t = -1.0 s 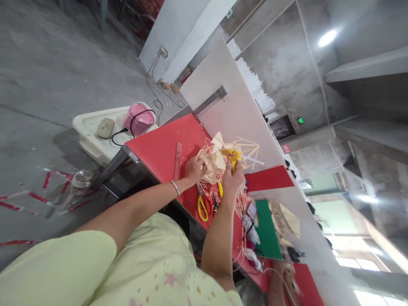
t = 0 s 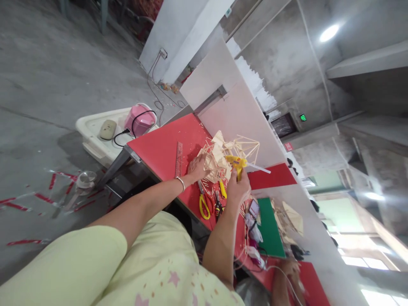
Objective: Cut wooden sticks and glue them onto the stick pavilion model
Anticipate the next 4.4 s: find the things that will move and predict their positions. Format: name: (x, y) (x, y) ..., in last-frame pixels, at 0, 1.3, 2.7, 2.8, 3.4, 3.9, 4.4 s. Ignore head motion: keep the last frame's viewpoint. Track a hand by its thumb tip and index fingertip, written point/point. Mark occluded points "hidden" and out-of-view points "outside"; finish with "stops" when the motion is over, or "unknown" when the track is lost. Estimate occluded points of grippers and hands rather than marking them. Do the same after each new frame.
yellow hot glue gun: (238, 163) (246, 159) (236, 150) (232, 150) (230, 158) (236, 158) (235, 161)
wooden stick pavilion model: (221, 158) (223, 160) (219, 151) stops
left hand: (211, 171)/(207, 154) (212, 175)/(209, 156) (210, 178)/(210, 163) stops
right hand: (236, 171)/(242, 168) (243, 168)/(250, 163) (234, 157)/(240, 153) (231, 156)/(236, 152) (232, 164)/(235, 159) (235, 165)/(240, 161) (235, 169)/(239, 165)

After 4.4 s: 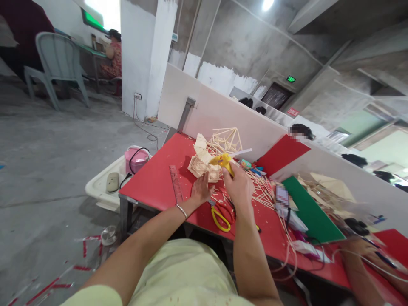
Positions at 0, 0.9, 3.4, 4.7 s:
yellow hot glue gun: (224, 161) (278, 199) (263, 215) (263, 215)
right hand: (225, 169)/(229, 162) (280, 207)/(274, 213) unknown

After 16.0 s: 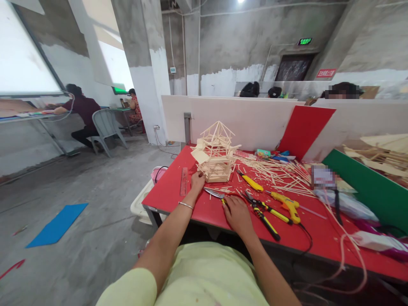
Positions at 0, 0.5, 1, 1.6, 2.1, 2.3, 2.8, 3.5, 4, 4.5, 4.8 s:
wooden stick pavilion model: (216, 155) (220, 156) (223, 155) stops
left hand: (206, 177)/(207, 174) (218, 182)/(215, 177) (226, 191)/(221, 177) (217, 183)/(220, 181) (216, 186)/(216, 187) (216, 187)/(217, 188) (223, 194)/(220, 190) (224, 191)/(223, 193) (223, 191)/(224, 191) (219, 191)/(220, 193) (209, 182)/(209, 184)
right hand: (225, 204)/(223, 197) (225, 205)/(222, 198) (225, 205)/(222, 199) (224, 205)/(223, 199) (223, 206)/(222, 203) (229, 197)/(227, 194) (234, 189)/(233, 188) (234, 188)/(233, 191) (233, 189)/(231, 192) (229, 190)/(228, 191) (233, 182)/(234, 181)

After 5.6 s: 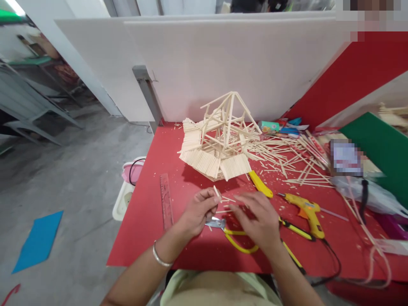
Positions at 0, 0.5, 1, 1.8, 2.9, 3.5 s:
short wooden stick: (217, 193) (227, 187) (223, 176) stops
left hand: (221, 198)/(217, 202) (227, 188)/(224, 191) (221, 179)/(219, 187) (225, 176)/(217, 185) stops
right hand: (233, 203)/(235, 196) (235, 196)/(235, 191) (230, 187)/(230, 184) (228, 186)/(228, 182) (226, 186)/(228, 181) (227, 184)/(230, 179)

